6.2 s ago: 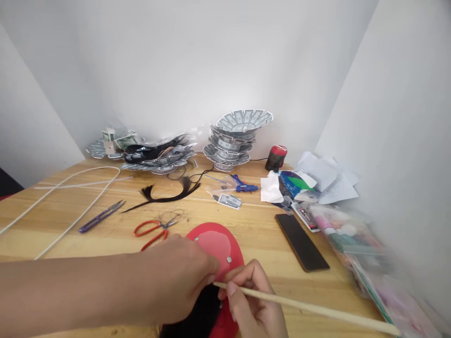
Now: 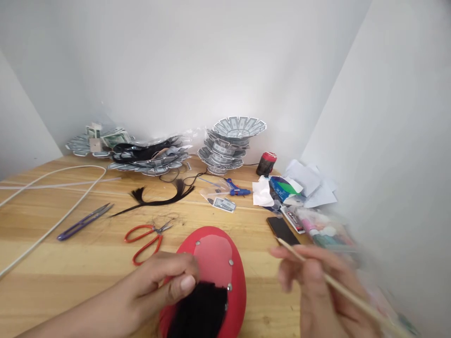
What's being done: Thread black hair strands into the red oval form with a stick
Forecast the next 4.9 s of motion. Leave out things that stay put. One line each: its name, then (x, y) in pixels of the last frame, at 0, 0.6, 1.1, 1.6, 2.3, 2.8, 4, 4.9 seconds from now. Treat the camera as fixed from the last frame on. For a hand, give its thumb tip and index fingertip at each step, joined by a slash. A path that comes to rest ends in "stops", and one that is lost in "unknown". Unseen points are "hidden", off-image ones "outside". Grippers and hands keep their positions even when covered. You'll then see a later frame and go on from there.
long wooden stick: (342, 289) (277, 275) (240, 266) (263, 261) (255, 260) (255, 261) (290, 259) (282, 243)
thin black hair strand: (168, 212) (182, 226) (205, 229) (226, 233) (224, 230) (223, 232) (224, 230) (203, 190)
left hand: (195, 278)/(178, 305) (176, 223)/(177, 236) (221, 227)/(210, 248) (223, 225)/(218, 237) (227, 227)/(220, 234) (225, 222)/(216, 233) (217, 233)/(202, 256) (160, 163)/(156, 173)

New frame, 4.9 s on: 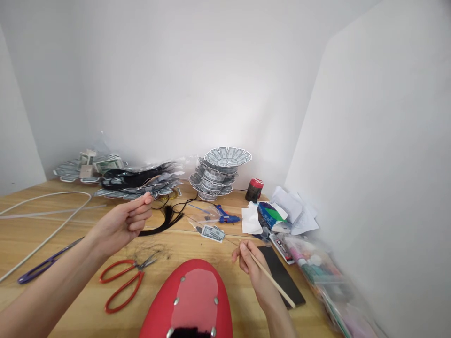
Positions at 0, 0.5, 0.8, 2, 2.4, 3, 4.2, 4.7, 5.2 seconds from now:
long wooden stick: (268, 275) (256, 288) (253, 286) (183, 232) (211, 231) (241, 222) (276, 232) (288, 250) (267, 258)
thin black hair strand: (192, 220) (202, 223) (211, 232) (154, 216) (168, 197) hidden (222, 201) (234, 212) (225, 211)
right hand: (241, 239)/(239, 253) (236, 241)/(237, 256) (231, 241)/(231, 254) (172, 224)/(173, 221) (195, 214)/(196, 212) (224, 219)/(221, 201) (245, 209)/(242, 219) (268, 215)/(265, 217) (243, 219)/(240, 222)

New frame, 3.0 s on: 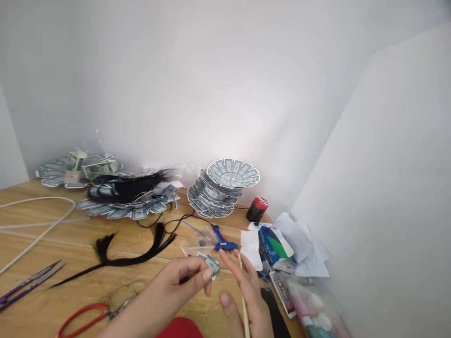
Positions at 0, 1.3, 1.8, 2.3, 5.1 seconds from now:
long wooden stick: (244, 300) (290, 320) outside outside outside
thin black hair strand: hidden (221, 256) (235, 265) (225, 270) hidden
left hand: (222, 266)/(207, 292) (201, 237)/(193, 251) (211, 253)/(205, 265) (213, 258)/(207, 273) unknown
right hand: (221, 289)/(221, 254) (251, 272)/(244, 280) (278, 275)/(272, 270) (246, 281)/(241, 282) (224, 308)/(229, 313)

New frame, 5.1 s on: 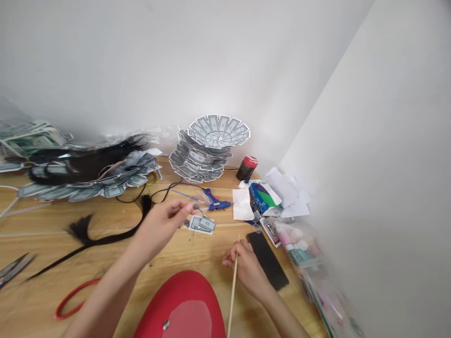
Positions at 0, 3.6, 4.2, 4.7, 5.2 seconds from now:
long wooden stick: (233, 288) hidden (225, 267) (238, 278) (220, 277)
thin black hair strand: hidden hidden (220, 230) (212, 237) (195, 234)
black smartphone: (268, 260) hidden (256, 250) stops

